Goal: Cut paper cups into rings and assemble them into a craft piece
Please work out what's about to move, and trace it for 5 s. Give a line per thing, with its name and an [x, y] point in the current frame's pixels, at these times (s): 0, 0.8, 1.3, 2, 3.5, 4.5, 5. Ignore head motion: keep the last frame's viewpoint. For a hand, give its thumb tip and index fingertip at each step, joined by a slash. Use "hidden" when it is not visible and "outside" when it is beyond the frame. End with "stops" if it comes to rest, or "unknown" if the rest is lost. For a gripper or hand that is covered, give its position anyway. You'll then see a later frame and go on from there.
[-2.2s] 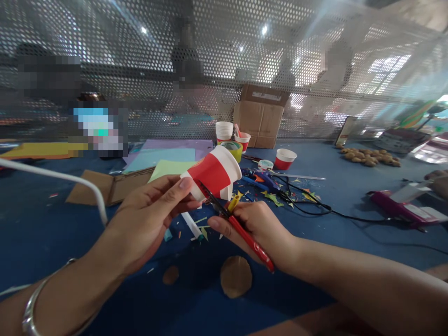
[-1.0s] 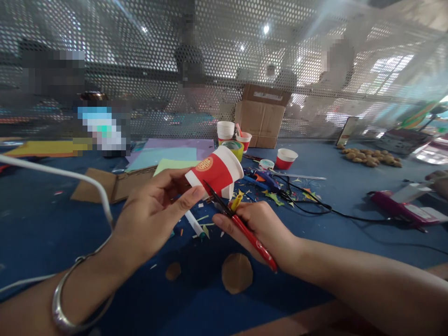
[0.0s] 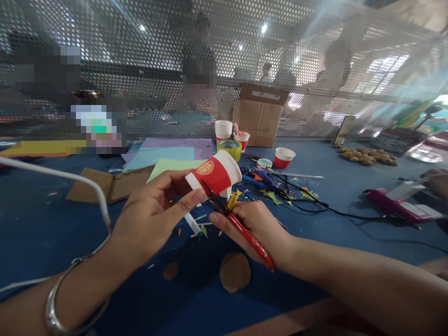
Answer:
left hand: [208, 189]/[202, 174] [209, 191]/[203, 175] [201, 179]/[204, 188] [202, 186]/[200, 180] [207, 191]/[198, 175] [199, 182]/[199, 187] [207, 187]/[202, 182]

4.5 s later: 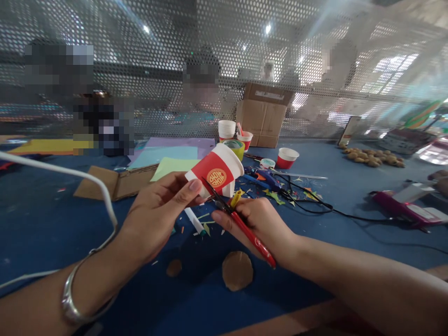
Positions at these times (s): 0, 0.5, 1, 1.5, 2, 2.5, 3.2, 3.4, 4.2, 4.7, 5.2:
left hand: [203, 180]/[202, 185] [211, 185]/[206, 180] [212, 188]/[211, 180] [211, 189]/[207, 173] [212, 194]/[206, 173] [212, 194]/[206, 173] [214, 197]/[210, 173] [213, 199]/[209, 171] [206, 180]/[205, 174] [205, 182]/[200, 167] [208, 186]/[205, 171]
right hand: [214, 215]/[243, 233] [215, 215]/[242, 233] [213, 215]/[242, 234] [215, 216]/[243, 235] [213, 216]/[242, 237] [213, 215]/[234, 237] [206, 218]/[241, 236] [206, 217]/[235, 236] [210, 213]/[239, 228] [209, 215]/[241, 228] [212, 214]/[236, 230]

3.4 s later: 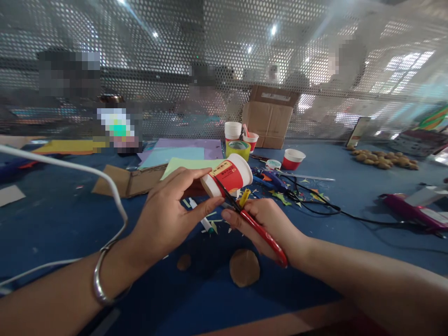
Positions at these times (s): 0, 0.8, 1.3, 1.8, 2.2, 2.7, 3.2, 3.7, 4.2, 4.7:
left hand: [223, 196]/[219, 170] [216, 178]/[214, 172] [216, 180]/[210, 166] [219, 183]/[215, 169] [219, 183]/[211, 169] [222, 187]/[213, 178] [220, 186]/[212, 174] [220, 185]/[211, 169] [213, 177]/[218, 178] [216, 181]/[222, 174]
right hand: [217, 214]/[243, 233] [220, 209]/[247, 225] [219, 212]/[249, 225] [221, 210]/[245, 227] [220, 210]/[244, 228] [220, 209]/[238, 230] [216, 207]/[240, 228] [217, 208]/[241, 230] [216, 210]/[243, 227] [216, 212]/[249, 225]

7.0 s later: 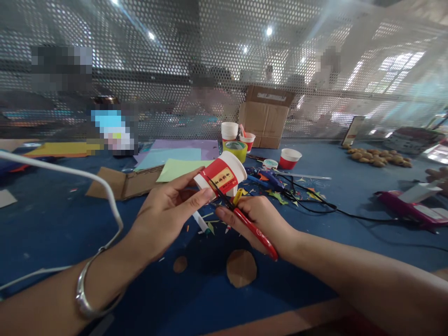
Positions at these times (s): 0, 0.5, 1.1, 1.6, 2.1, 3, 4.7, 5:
red and yellow handled scissors: [236, 211] [238, 213] [236, 214] [237, 214] [237, 214] [237, 214] [241, 203] [249, 199]
shallow white paper cup base with red edge: hidden hidden hidden hidden hidden hidden [205, 185] [217, 200]
left hand: [217, 188]/[218, 171] [214, 188]/[208, 163] [212, 187]/[203, 163] [215, 187]/[211, 172] [214, 188]/[211, 171] [215, 187]/[205, 165] [218, 196]/[205, 164] [226, 212]/[224, 184]
right hand: [209, 214]/[245, 228] [210, 216]/[242, 232] [209, 216]/[245, 232] [210, 216]/[247, 230] [209, 215]/[245, 231] [214, 213]/[234, 236] [215, 210]/[239, 220] [219, 204]/[234, 211]

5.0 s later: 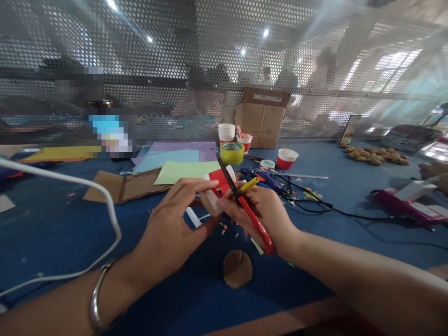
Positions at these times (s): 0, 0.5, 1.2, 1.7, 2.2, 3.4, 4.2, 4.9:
red and white paper cup: [221, 180] [219, 180] [221, 178] [187, 156] stops
red and yellow handled scissors: [242, 201] [246, 195] [232, 210] [233, 214] [234, 215] [236, 215] stops
shallow white paper cup base with red edge: [211, 202] [218, 206] [199, 191] [199, 192] [204, 193] stops
left hand: [220, 213]/[218, 186] [229, 215]/[225, 192] [204, 191]/[207, 172] [203, 192]/[209, 175] [209, 194]/[216, 178] [211, 192]/[214, 181] [211, 192]/[207, 170] [212, 194]/[207, 167]
right hand: [213, 206]/[229, 213] [212, 203]/[231, 216] [208, 232]/[225, 214] [209, 230]/[227, 209] [212, 226]/[228, 212] [220, 215]/[239, 218] [224, 216]/[237, 215] [224, 213]/[237, 213]

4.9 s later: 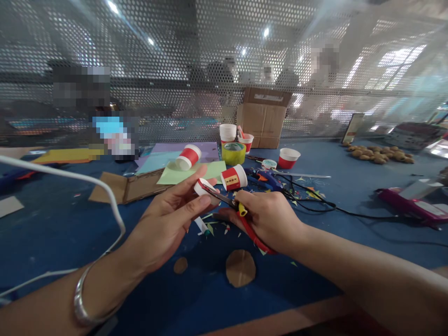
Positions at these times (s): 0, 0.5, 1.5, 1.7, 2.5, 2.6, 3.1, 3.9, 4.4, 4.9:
shallow white paper cup base with red edge: [207, 191] [206, 192] [204, 193] [204, 196] [205, 205] [204, 206] [205, 193] [205, 196] stops
left hand: [215, 194]/[210, 167] [215, 194]/[209, 166] [213, 195]/[208, 172] [214, 194]/[209, 177] [213, 195]/[217, 186] [211, 193]/[219, 189] [219, 197]/[213, 178] [222, 201]/[213, 182] stops
right hand: [227, 213]/[239, 212] [226, 214]/[240, 213] [225, 214]/[238, 218] [227, 215]/[239, 218] [232, 210]/[241, 214] [233, 209]/[241, 213] [232, 209]/[239, 208] [231, 211]/[238, 208] [236, 211]/[239, 209] [237, 210]/[240, 210]

